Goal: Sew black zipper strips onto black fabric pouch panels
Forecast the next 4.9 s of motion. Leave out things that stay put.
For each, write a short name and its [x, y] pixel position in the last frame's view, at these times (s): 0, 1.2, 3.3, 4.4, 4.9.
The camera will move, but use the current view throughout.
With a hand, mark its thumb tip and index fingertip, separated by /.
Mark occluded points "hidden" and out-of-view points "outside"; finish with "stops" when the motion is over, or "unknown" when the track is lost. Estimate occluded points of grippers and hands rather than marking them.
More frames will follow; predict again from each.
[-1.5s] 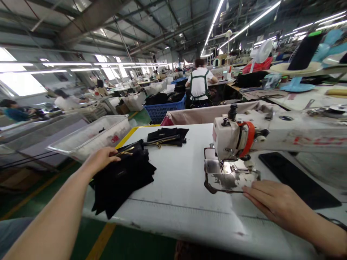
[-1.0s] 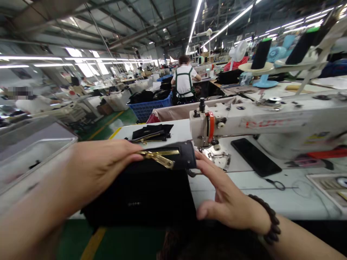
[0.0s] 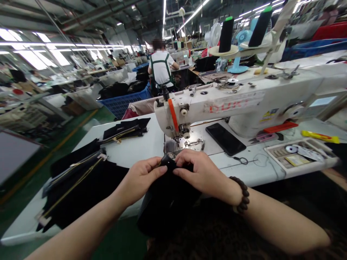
black fabric pouch with gold zipper: [165, 196] [169, 198] [158, 161] [163, 161] [162, 160]
right hand: [175, 171]/[178, 172] [171, 170]/[173, 169] [179, 150]/[176, 153] [183, 155]/[180, 157] [183, 155]/[180, 157]

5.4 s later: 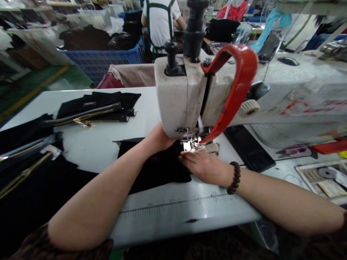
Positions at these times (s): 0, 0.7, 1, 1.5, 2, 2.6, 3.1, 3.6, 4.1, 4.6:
black fabric pouch with gold zipper: [156, 168] [145, 155] [143, 152] [146, 156] [144, 157] [147, 159] [146, 159] [144, 152] [144, 137] [143, 133]
left hand: [177, 134]/[183, 133] [174, 178]/[184, 169] [168, 162]/[177, 154] [174, 176]/[182, 167] [174, 172]/[181, 167] [179, 182]/[185, 177] [180, 183]/[184, 173] [176, 176]/[184, 170] [171, 158]/[181, 154] [176, 146]/[181, 145]
right hand: [188, 162]/[181, 162] [208, 168]/[201, 158] [188, 149]/[192, 145] [192, 181]/[195, 180] [191, 181]/[193, 184] [194, 179]/[199, 184] [192, 178]/[194, 180] [194, 173]/[189, 171] [188, 163]/[186, 154] [185, 161]/[186, 152]

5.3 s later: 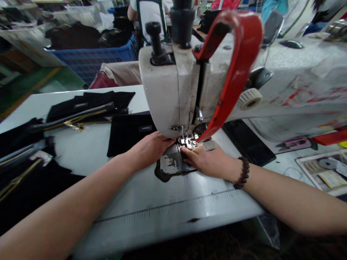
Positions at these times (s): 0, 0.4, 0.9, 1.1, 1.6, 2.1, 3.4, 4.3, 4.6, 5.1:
black fabric pouch with gold zipper: [137, 131] [173, 195] [175, 195] [165, 184] [170, 204] [170, 199] [164, 178] [155, 141] [152, 133] [147, 123]
left hand: [170, 143]/[176, 139] [166, 176]/[171, 157] [178, 219]/[184, 167] [173, 243]/[190, 199] [146, 228]/[165, 203] [176, 245]/[196, 225] [179, 231]/[193, 213] [166, 169]/[179, 161] [165, 155]/[177, 149] [168, 144]/[176, 140]
right hand: [185, 159]/[183, 149] [190, 165]/[187, 155] [194, 174]/[191, 167] [204, 194]/[196, 179] [208, 246]/[199, 235] [213, 250]/[220, 257] [204, 225]/[200, 223] [191, 169]/[184, 165] [187, 162]/[181, 151] [185, 160]/[182, 150]

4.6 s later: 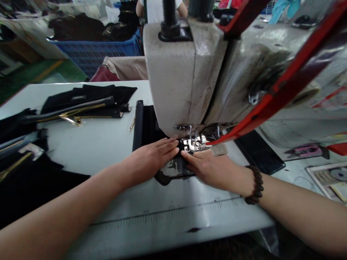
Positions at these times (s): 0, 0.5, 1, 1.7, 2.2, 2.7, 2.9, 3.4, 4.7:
black fabric pouch with gold zipper: [153, 131] [148, 121] [146, 121] [151, 139] [145, 171] [144, 174] [143, 172] [144, 166] [141, 148]
left hand: [166, 156]/[179, 150] [170, 145]/[178, 141] [171, 144]/[179, 139] [127, 151]/[144, 146] [171, 203]/[174, 190] [183, 177]/[187, 162] [183, 178]/[187, 162] [184, 189]/[187, 171] [171, 166]/[181, 156]
right hand: [189, 165]/[182, 153] [187, 162]/[184, 152] [187, 163]/[183, 151] [192, 177]/[194, 170] [196, 193]/[190, 186] [201, 197]/[200, 196] [200, 196]/[201, 196] [197, 182]/[195, 181] [194, 159]/[191, 160]

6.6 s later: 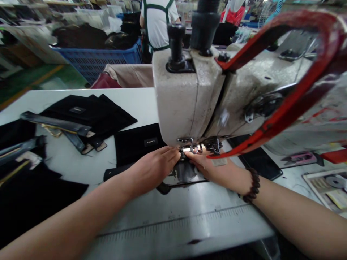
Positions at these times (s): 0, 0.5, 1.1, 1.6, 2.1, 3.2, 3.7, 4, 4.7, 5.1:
black fabric pouch with gold zipper: [138, 147] [138, 146] [139, 144] [137, 143] [138, 151] [47, 112] stops
black fabric pouch with gold zipper: [17, 137] [17, 137] [17, 137] [17, 137] [17, 137] outside outside outside hidden outside
left hand: [173, 162]/[184, 156] [175, 160]/[186, 155] [174, 161]/[186, 154] [173, 162]/[182, 156] [162, 170]/[169, 168] outside outside unknown
right hand: [194, 159]/[190, 159] [195, 159]/[192, 161] [196, 160]/[191, 157] [196, 159]/[189, 156] [195, 160]/[190, 158] [202, 165]/[193, 161] [204, 187]/[195, 181] [190, 233]/[185, 210] unknown

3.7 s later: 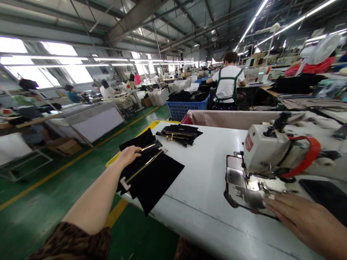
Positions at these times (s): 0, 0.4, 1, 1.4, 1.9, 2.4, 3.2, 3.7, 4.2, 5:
black fabric pouch with gold zipper: [140, 146] [136, 146] [151, 138] [228, 229] [233, 254] [240, 249] [243, 250] [235, 239] [225, 224] [215, 184]
left hand: [142, 153]/[141, 150] [130, 139]/[132, 139] [140, 128]/[148, 124] [224, 207]/[231, 202] [263, 233]/[254, 228] [270, 222]/[256, 231] [262, 219]/[251, 227] [262, 210]/[251, 214] [249, 194]/[239, 200] [234, 164]/[232, 165]
right hand: [275, 212]/[264, 206] [266, 218]/[257, 215] [239, 222]/[237, 183] [265, 235]/[252, 225] [266, 239]/[273, 259] [271, 236]/[276, 252] [265, 225]/[267, 229] [262, 216]/[263, 225] [262, 220]/[263, 220] [250, 187]/[245, 189]

